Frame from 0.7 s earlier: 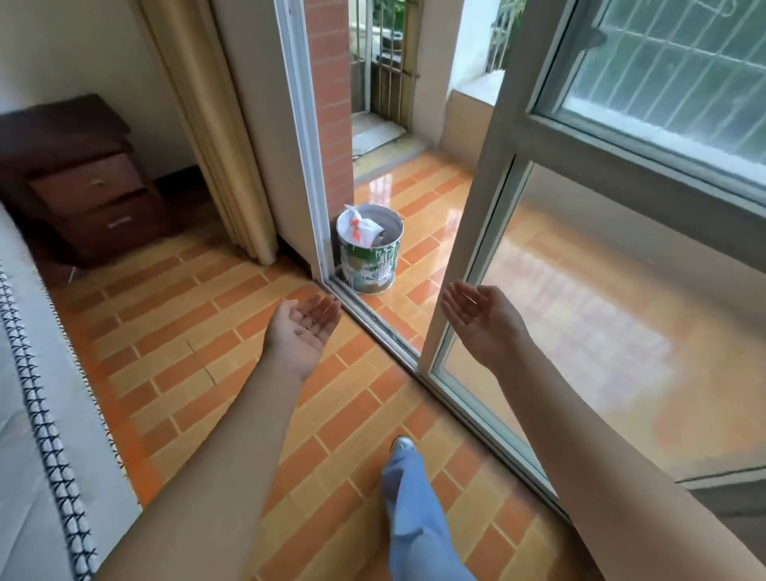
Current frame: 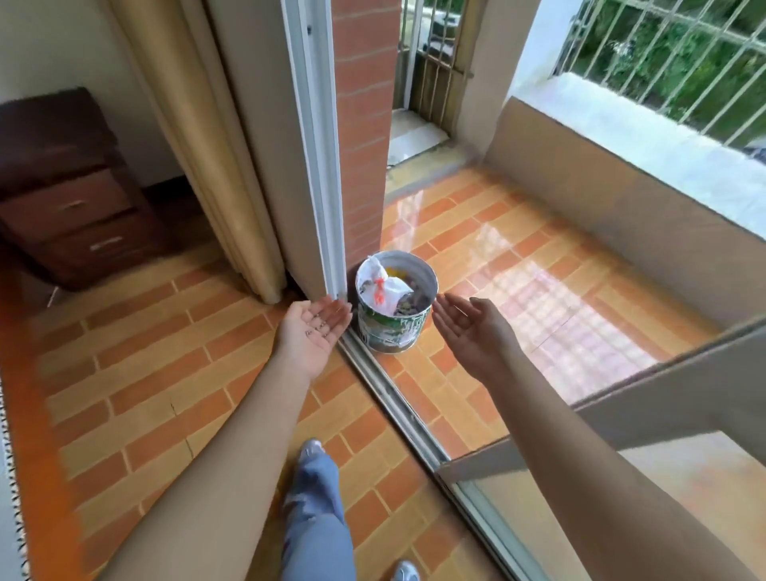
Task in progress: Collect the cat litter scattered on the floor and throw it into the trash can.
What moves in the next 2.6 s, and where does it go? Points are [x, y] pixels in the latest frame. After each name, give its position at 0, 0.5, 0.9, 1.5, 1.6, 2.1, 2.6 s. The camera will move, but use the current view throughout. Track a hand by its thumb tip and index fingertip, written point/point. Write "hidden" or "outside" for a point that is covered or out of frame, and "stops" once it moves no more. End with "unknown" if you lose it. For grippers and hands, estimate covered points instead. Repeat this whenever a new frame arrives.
small cat litter pellets: [316, 329] [338, 217] [356, 209] [386, 253] [387, 257] hidden hidden
left hand: [314, 304]/[335, 298] [344, 203]/[359, 201] [361, 195]/[376, 198] [388, 246]/[398, 249] [390, 249]/[399, 253] [394, 252]/[402, 258] [393, 256]/[395, 260]
right hand: [462, 302]/[443, 298] [447, 216]/[430, 209] [451, 216]/[437, 210] [432, 263]/[422, 263] [430, 268]/[420, 271] stops

